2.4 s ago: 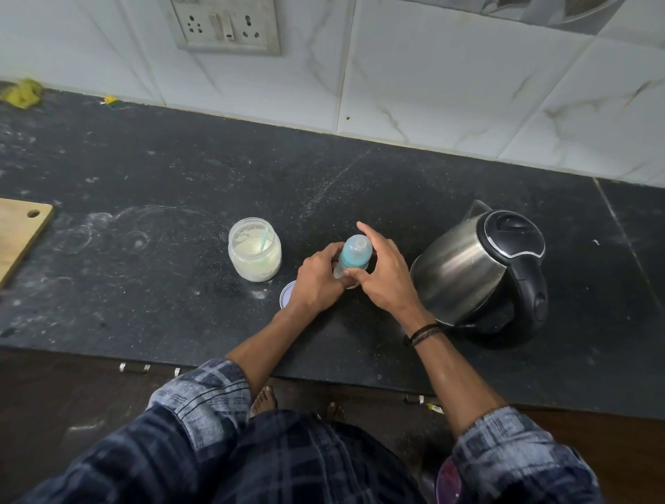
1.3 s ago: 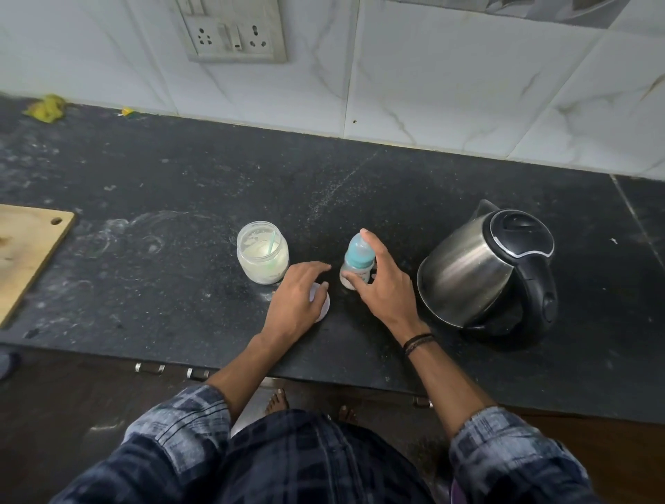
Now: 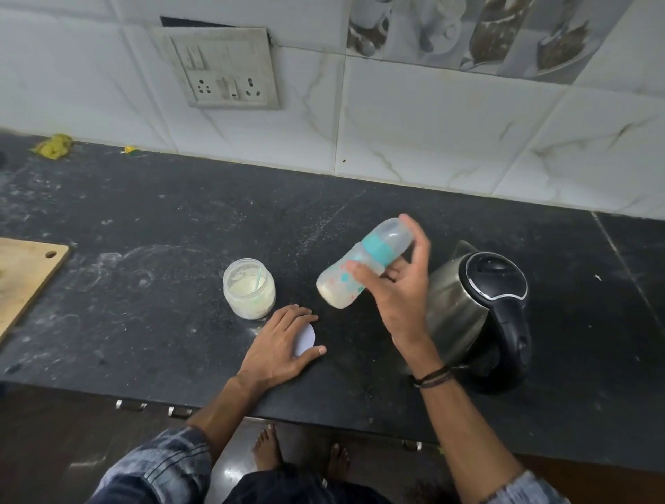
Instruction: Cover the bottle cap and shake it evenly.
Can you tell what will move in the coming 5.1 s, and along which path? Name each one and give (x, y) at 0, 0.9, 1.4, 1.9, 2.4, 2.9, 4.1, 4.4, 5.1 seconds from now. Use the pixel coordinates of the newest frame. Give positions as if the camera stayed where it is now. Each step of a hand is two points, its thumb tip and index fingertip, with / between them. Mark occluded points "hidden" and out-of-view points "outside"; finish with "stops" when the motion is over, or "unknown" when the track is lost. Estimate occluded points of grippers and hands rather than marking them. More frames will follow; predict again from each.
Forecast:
baby bottle with teal collar and clear cap: (364, 263) (383, 248) (366, 252) (377, 237) (375, 235) (393, 230) (386, 236) (381, 238) (399, 231)
right hand: (354, 263)/(403, 220) (383, 236)/(423, 222) (364, 242)/(402, 223) (383, 221)/(418, 208) (368, 227)/(412, 208) (384, 219)/(423, 208) (377, 227)/(417, 217) (378, 224)/(417, 212) (389, 219)/(426, 214)

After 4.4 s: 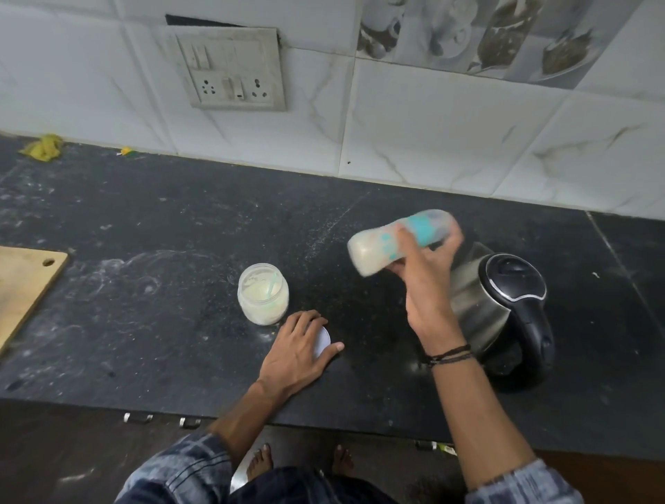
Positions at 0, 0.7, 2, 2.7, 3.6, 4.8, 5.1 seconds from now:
baby bottle with teal collar and clear cap: (401, 241) (419, 234) (404, 244) (441, 234) (417, 243) (420, 243) (440, 245)
right hand: (400, 228)/(436, 215) (411, 223)/(444, 217) (403, 231)/(435, 220) (439, 224)/(470, 222) (422, 228)/(454, 220) (422, 229)/(465, 217) (448, 229)/(481, 227)

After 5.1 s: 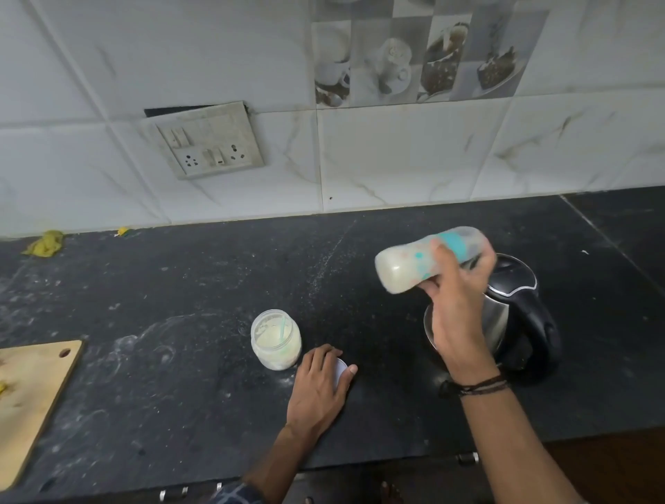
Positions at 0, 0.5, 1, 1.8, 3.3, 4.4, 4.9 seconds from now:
baby bottle with teal collar and clear cap: (429, 259) (418, 266) (412, 277) (416, 275) (427, 282) (422, 293) (410, 302)
right hand: (432, 244)/(461, 236) (421, 248)/(452, 234) (417, 259)/(451, 242) (424, 256)/(456, 241) (433, 263)/(467, 252) (428, 273)/(458, 257) (420, 278)/(450, 262)

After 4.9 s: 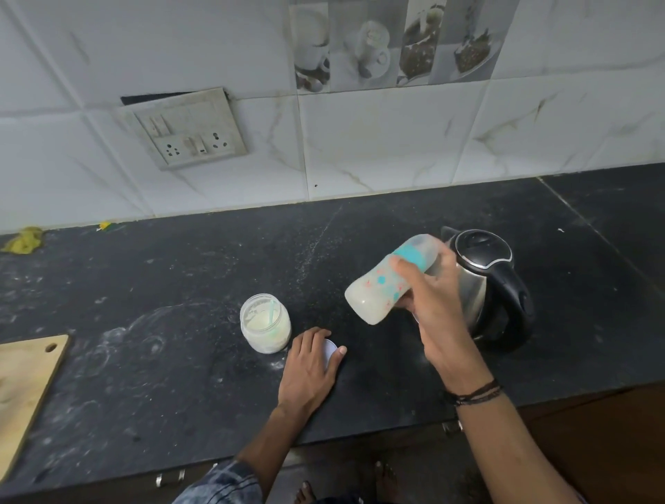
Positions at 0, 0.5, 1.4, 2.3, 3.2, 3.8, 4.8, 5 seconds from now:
baby bottle with teal collar and clear cap: (393, 277) (397, 267) (423, 254) (402, 256) (408, 262) (422, 259) (402, 264) (423, 251)
right hand: (401, 253)/(429, 238) (407, 245)/(434, 235) (428, 238)/(447, 235) (406, 237)/(435, 227) (412, 244)/(443, 233) (424, 243)/(452, 236) (409, 241)/(439, 229) (423, 234)/(457, 230)

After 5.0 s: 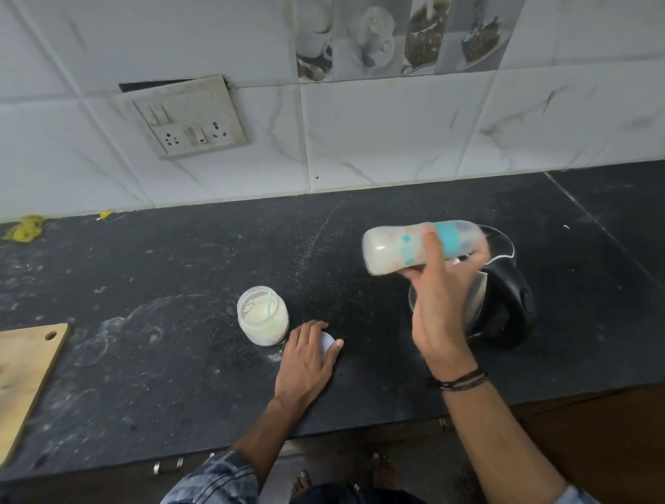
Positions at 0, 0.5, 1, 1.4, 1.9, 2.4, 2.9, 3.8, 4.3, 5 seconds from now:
baby bottle with teal collar and clear cap: (422, 245) (438, 242) (431, 246) (394, 259) (392, 254) (403, 247) (426, 243) (390, 253) (415, 245) (406, 249)
right hand: (423, 228)/(458, 225) (438, 229)/(469, 227) (430, 232)/(465, 229) (399, 240)/(434, 220) (396, 236)/(435, 217) (400, 232)/(437, 214) (422, 231)/(460, 222) (397, 232)/(431, 215) (412, 230)/(447, 223) (409, 230)/(443, 216)

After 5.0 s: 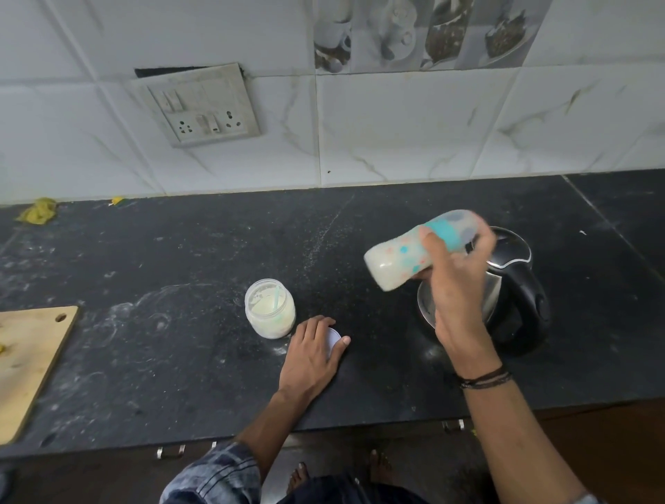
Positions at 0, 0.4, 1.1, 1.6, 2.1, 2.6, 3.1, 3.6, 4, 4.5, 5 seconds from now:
baby bottle with teal collar and clear cap: (421, 248) (445, 242) (414, 254) (397, 259) (415, 248) (441, 244) (417, 251) (414, 262) (465, 240) (433, 252) (412, 259)
right hand: (425, 229)/(461, 216) (444, 227)/(481, 222) (418, 235)/(452, 221) (400, 238)/(434, 217) (414, 231)/(450, 215) (438, 230)/(477, 222) (419, 233)/(457, 220) (422, 241)/(457, 228) (458, 228)/(504, 223) (437, 233)/(478, 217) (419, 235)/(457, 217)

